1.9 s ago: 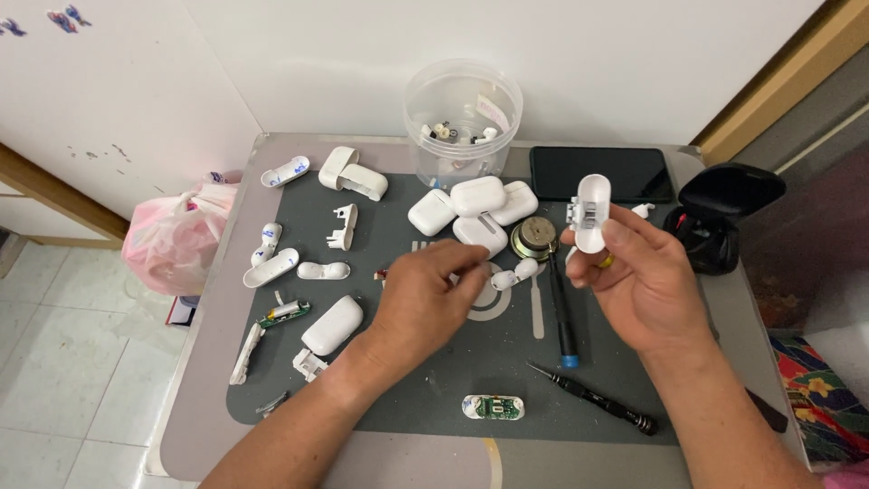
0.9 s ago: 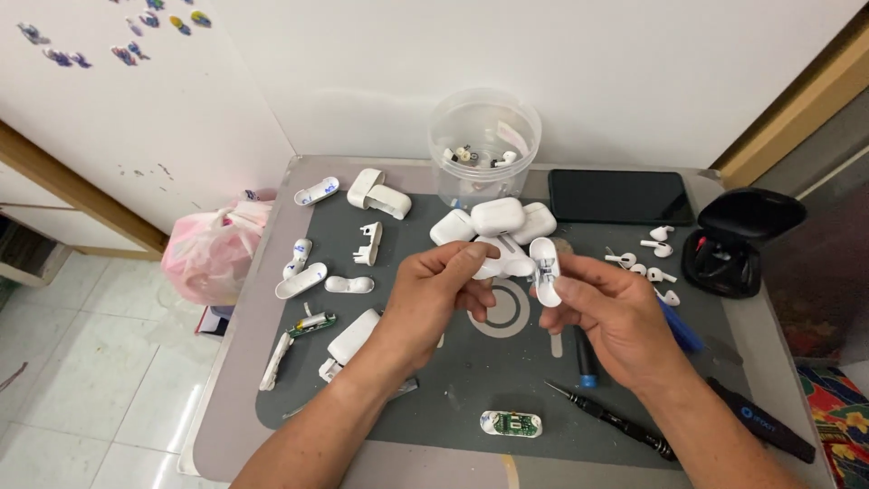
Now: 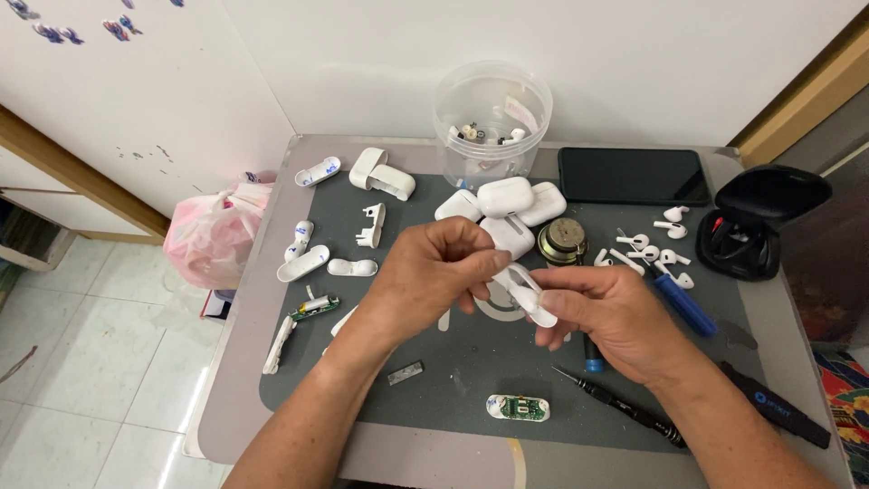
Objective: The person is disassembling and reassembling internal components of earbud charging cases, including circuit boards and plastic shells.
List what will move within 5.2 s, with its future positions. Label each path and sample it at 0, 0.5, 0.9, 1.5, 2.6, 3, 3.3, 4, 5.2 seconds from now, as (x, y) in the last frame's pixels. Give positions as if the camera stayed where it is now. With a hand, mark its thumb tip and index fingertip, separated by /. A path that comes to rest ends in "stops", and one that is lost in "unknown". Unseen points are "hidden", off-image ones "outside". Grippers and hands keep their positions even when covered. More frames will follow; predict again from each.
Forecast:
white case lid with metal hinge: (530, 299) (532, 283) (534, 279) (537, 276) (539, 279) (535, 285) (540, 286) (550, 283) (572, 266)
white molded lid insert: (515, 283) (524, 280) (527, 278) hidden (540, 280) (536, 282) hidden hidden (575, 265)
white inner case frame with green circuit board: (519, 407) (519, 407) (519, 407) (519, 407) (519, 407) (519, 407) (519, 407) (519, 407) (511, 265)
left hand: (502, 262)/(498, 261) (523, 253)/(517, 256) (525, 249)/(517, 265) (526, 275)/(539, 242) (532, 280)/(534, 258) (521, 261)/(533, 254) (531, 261)/(544, 250) (529, 273)/(550, 252) (523, 273)/(521, 258)
right hand: (542, 300)/(526, 275) (531, 303)/(526, 270) (536, 303)/(525, 253) (540, 302)/(533, 260) (572, 271)/(525, 269) (546, 288)/(526, 271) (546, 289)/(527, 277) (548, 294)/(534, 300) (574, 257)/(550, 256)

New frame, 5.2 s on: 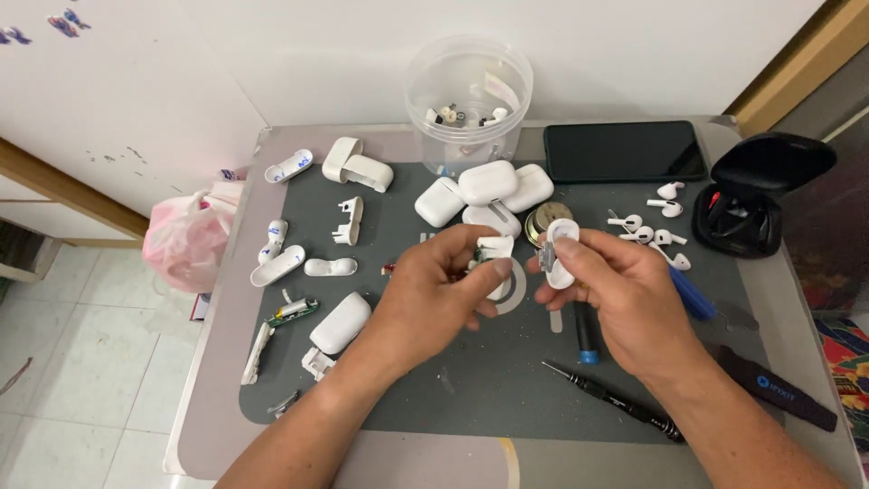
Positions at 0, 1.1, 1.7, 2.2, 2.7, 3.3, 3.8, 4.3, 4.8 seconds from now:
white case lid with metal hinge: (559, 254) (548, 257) (540, 248) (542, 246) (540, 249) (543, 247) (538, 242) stops
white inner case frame with green circuit board: (493, 258) (497, 256) (501, 256) (504, 251) (502, 252) (501, 253) (507, 256) (514, 261) (524, 276)
left hand: (505, 266)/(505, 248) (499, 255)/(509, 221) (504, 259)/(522, 229) (510, 263)/(511, 224) (503, 261)/(512, 226) (504, 266)/(510, 227) (503, 267)/(512, 221) stops
right hand: (561, 245)/(536, 245) (565, 266)/(556, 241) (543, 269)/(544, 242) (538, 269)/(541, 255) (540, 268)/(539, 258) (542, 267)/(540, 253) (547, 261)/(540, 232) (534, 280)/(526, 234) (556, 265)/(527, 269)

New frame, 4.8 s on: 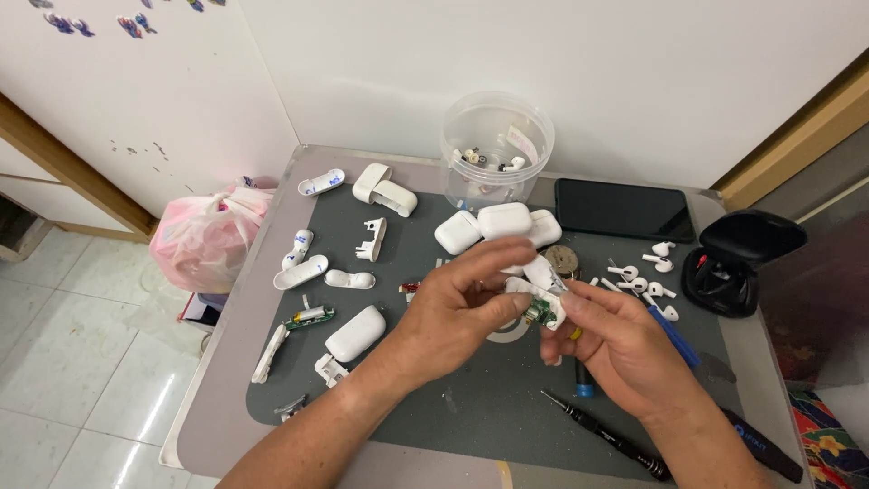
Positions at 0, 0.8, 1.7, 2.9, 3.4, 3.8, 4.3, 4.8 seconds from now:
white case lid with metal hinge: (545, 277) (551, 284) (557, 283) (541, 292) (538, 289) (542, 284) (564, 296) (536, 300)
white inner case frame with green circuit board: (539, 304) (528, 288) (529, 288) (519, 296) (531, 313) (513, 304) (528, 289) (517, 296)
left hand: (526, 297)/(532, 251) (531, 290)/(531, 269) (531, 294)/(532, 272) (538, 304)/(536, 263) (532, 297)/(530, 286) (536, 297)/(539, 277) (543, 303)/(537, 264) (551, 311)/(547, 280)
right hand: (565, 299)/(536, 300) (548, 311)/(547, 272) (549, 305)/(546, 285) (540, 330)/(541, 276) (552, 315)/(546, 275) (573, 292)/(540, 287) (566, 306)/(559, 258) (540, 308)/(534, 277)

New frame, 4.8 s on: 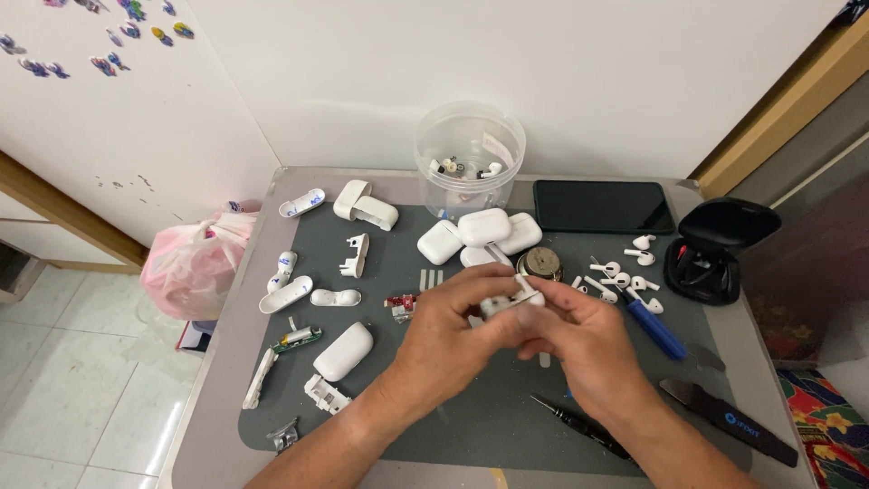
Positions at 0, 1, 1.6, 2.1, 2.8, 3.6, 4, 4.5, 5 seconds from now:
white case lid with metal hinge: (516, 304) (496, 303) (524, 286) (538, 299) (514, 292) (495, 307) (485, 315) (496, 309) (493, 308)
white inner case frame with green circuit board: (497, 302) (497, 332) (506, 315) (519, 332) (513, 329) (526, 308) (523, 311) stops
left hand: (527, 314)/(523, 284) (513, 300)/(508, 286) (511, 294)/(497, 297) (523, 322)/(533, 288) (509, 311)/(509, 259) (502, 311)/(510, 289) (499, 316)/(511, 293) (507, 312)/(508, 276) (509, 315)/(502, 273)
right hand: (521, 311)/(515, 281) (520, 318)/(497, 309) (520, 311)/(508, 306) (534, 330)/(518, 321) (524, 318)/(517, 288) (533, 306)/(532, 279) (528, 312)/(527, 281) (527, 318)/(528, 285) (527, 322)/(529, 290)

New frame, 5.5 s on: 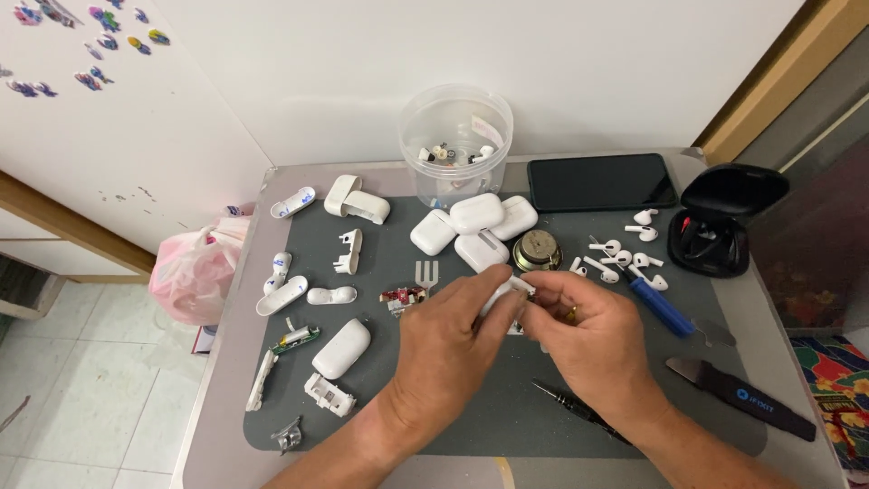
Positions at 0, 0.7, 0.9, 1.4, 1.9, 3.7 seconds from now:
white case lid with metal hinge: (497, 297) (489, 294) (490, 301) (492, 303) (497, 305) (583, 223)
white inner case frame with green circuit board: (519, 296) (515, 306) (516, 306) (522, 309) (521, 309) (588, 248)
left hand: (512, 291)/(508, 277) (506, 285)/(496, 269) (504, 282)/(498, 268) (500, 284)/(502, 263) (500, 286)/(494, 270) outside
right hand: (519, 307)/(520, 281) (520, 305)/(523, 281) (523, 305)/(523, 280) (531, 307)/(525, 281) (531, 307)/(522, 281) (600, 249)/(594, 200)

